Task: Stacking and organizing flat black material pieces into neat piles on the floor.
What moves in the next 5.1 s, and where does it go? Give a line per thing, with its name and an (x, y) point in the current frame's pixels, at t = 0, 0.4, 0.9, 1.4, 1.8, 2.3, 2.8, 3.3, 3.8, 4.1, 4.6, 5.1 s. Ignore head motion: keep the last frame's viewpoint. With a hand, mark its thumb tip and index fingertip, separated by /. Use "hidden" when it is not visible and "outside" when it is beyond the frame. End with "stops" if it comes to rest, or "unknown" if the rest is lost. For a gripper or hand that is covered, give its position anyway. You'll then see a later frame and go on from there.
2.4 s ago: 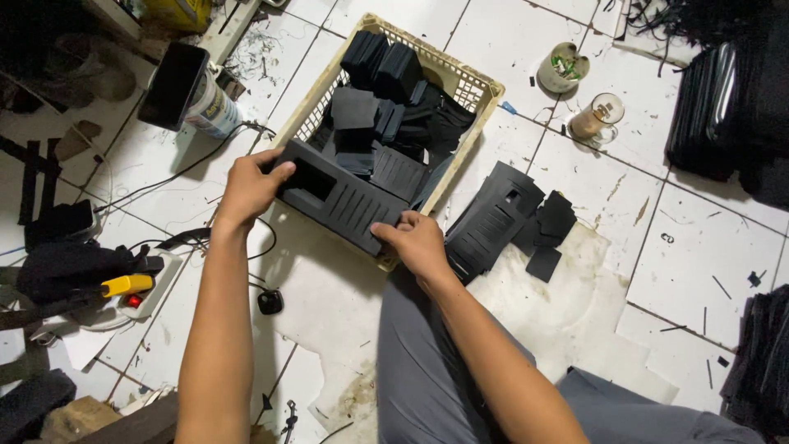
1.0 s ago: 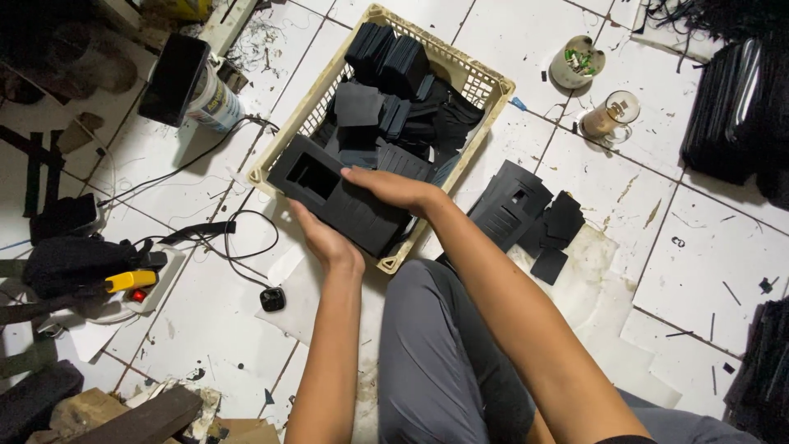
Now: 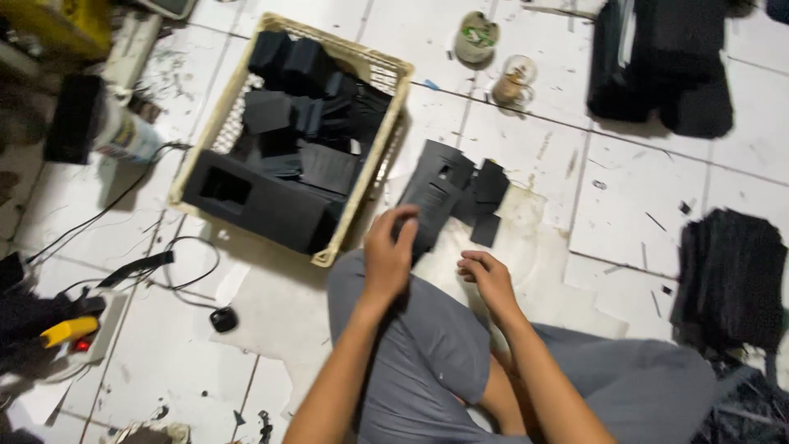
stack of long black slotted panels: (428, 197) (429, 204) (426, 205) (423, 202) (427, 206) (493, 253) (513, 275) (523, 281) (527, 272) (525, 274) (515, 273) (525, 279)
left hand: (414, 220)/(417, 210) (418, 191)/(397, 185) (407, 185)/(400, 193) (406, 186)/(401, 196) (399, 186)/(397, 191) (406, 188)/(418, 178) (487, 278)/(501, 255) (481, 281)/(499, 259) (484, 272)/(488, 246) (493, 285)/(499, 228) (473, 277)/(485, 230) (478, 275)/(499, 216)
right hand: (464, 262)/(463, 256) (424, 213)/(447, 216) (419, 198)/(446, 199) (424, 195)/(451, 201) (429, 197)/(457, 190) (513, 284)/(517, 246) (521, 301)/(531, 268) (531, 307)/(549, 276) (550, 305)/(563, 279) (535, 308)/(555, 272) (526, 306)/(544, 271) (540, 303)/(551, 278)

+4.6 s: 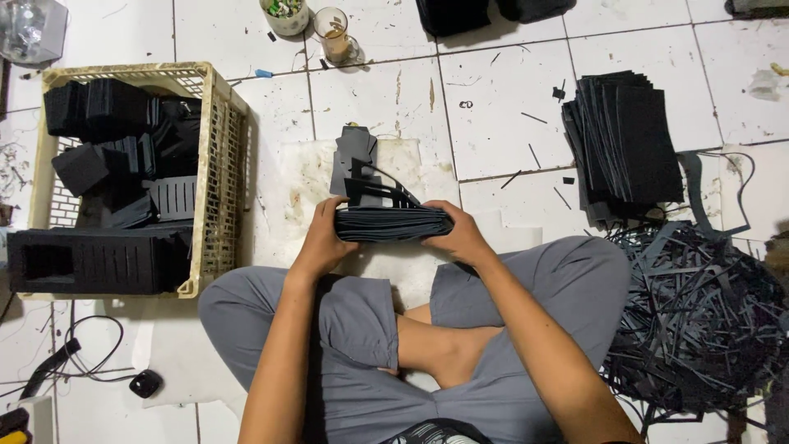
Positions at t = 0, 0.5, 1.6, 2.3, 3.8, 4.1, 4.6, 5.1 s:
stack of long black slotted panels: (392, 222) (395, 225) (399, 203) stops
left hand: (359, 244)/(349, 196) (358, 241)/(342, 178) (361, 226)/(354, 195) (366, 225)/(354, 195) (369, 198)/(348, 183) (365, 201)/(341, 187) (362, 193)/(342, 188) (369, 192)/(347, 175)
right hand: (420, 247)/(424, 207) (426, 239)/(422, 212) (431, 220)/(437, 188) (427, 217)/(443, 185) (426, 222)/(437, 193) (426, 226)/(439, 193) (426, 228)/(430, 200) (424, 228)/(430, 201)

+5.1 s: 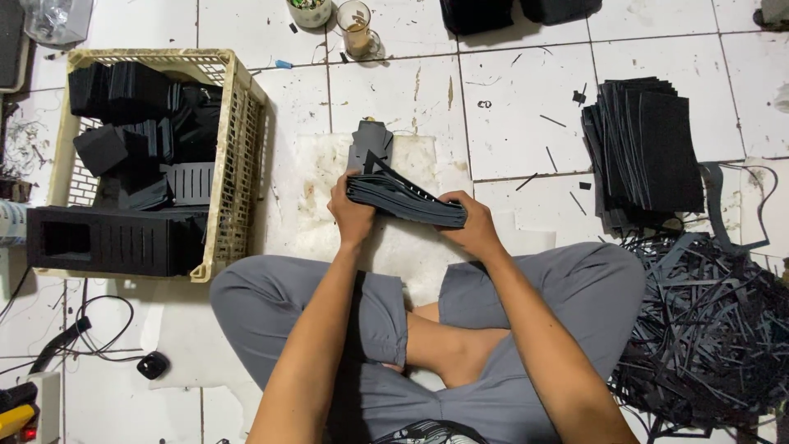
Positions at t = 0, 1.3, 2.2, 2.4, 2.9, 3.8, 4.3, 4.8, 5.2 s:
stack of long black slotted panels: (404, 201) (399, 218) (398, 205) (397, 210) (398, 213) (395, 198) (394, 195) (392, 200) (390, 204)
left hand: (380, 190)/(359, 172) (392, 189)/(349, 166) (372, 189)/(349, 175) (380, 188)/(346, 164) (382, 184)/(348, 161) (362, 182)/(348, 171) (361, 183)/(346, 174) (357, 183)/(339, 173) (357, 179)/(342, 171)
right hand: (434, 230)/(441, 203) (427, 243)/(435, 218) (433, 235)/(433, 202) (442, 234)/(428, 209) (437, 233)/(428, 211) (430, 223)/(434, 194) (427, 222)/(434, 191) (425, 229)/(430, 200) (423, 229)/(429, 204)

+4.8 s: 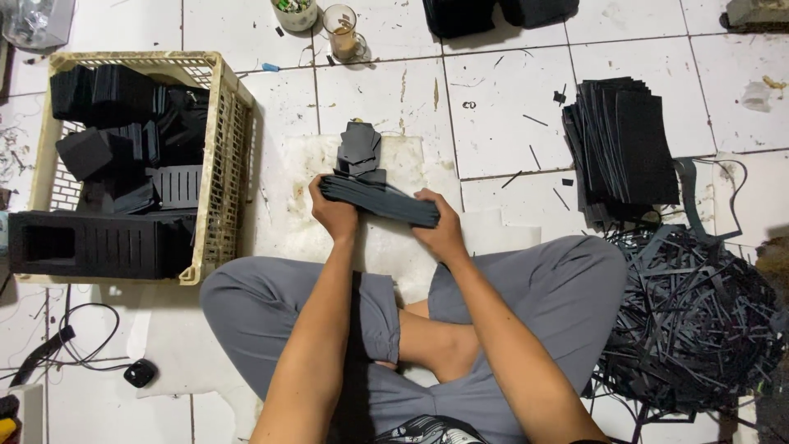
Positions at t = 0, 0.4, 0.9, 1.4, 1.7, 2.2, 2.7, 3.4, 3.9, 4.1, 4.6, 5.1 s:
left hand: (345, 186)/(326, 176) (344, 181)/(329, 173) (343, 177)/(325, 166) (349, 179)/(330, 179) (347, 175)/(329, 168) (355, 176)/(328, 162) (348, 173)/(334, 171) (353, 169)/(329, 161) (344, 179)/(331, 172) (343, 176)/(329, 176) (344, 183)/(334, 169) (345, 184)/(330, 175)
right hand: (412, 228)/(417, 199) (410, 228)/(415, 203) (408, 231)/(423, 181) (407, 231)/(423, 185) (407, 232)/(413, 200) (407, 237)/(406, 211) (411, 230)/(412, 204) (407, 235)/(402, 212) (410, 229)/(417, 187) (410, 220)/(419, 191) (403, 218)/(426, 179) (416, 220)/(423, 193)

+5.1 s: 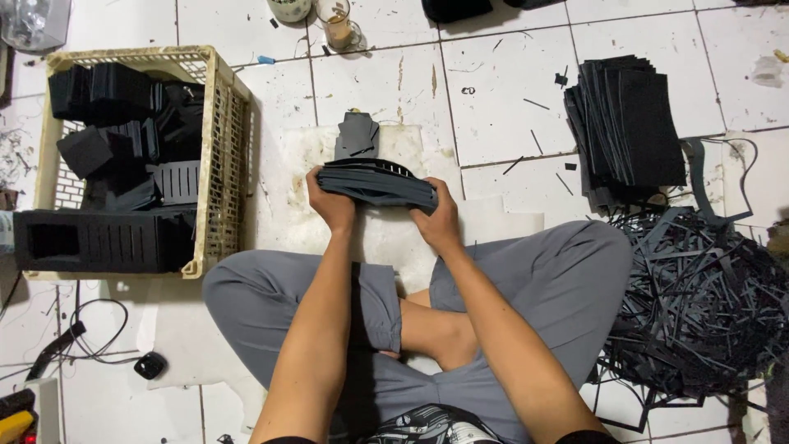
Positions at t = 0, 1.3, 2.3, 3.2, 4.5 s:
stack of long black slotted panels: (377, 185) (391, 178) (393, 181) (388, 190) (385, 182)
left hand: (341, 176)/(325, 167) (370, 190)/(336, 163) (359, 192)/(335, 177) (359, 189)/(340, 166) (346, 191)/(343, 172)
right hand: (414, 211)/(421, 183) (424, 201)/(439, 163) (423, 197)/(439, 161) (415, 214)/(431, 167) (419, 206)/(429, 170)

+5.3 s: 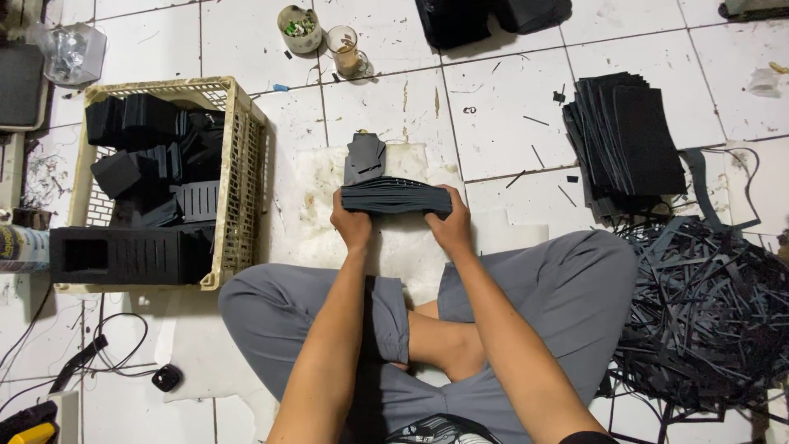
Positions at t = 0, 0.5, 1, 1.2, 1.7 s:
left hand: (356, 198)/(352, 184) (356, 197)/(353, 185) (357, 201)/(357, 191) (357, 201)/(356, 195) (354, 218)/(350, 190)

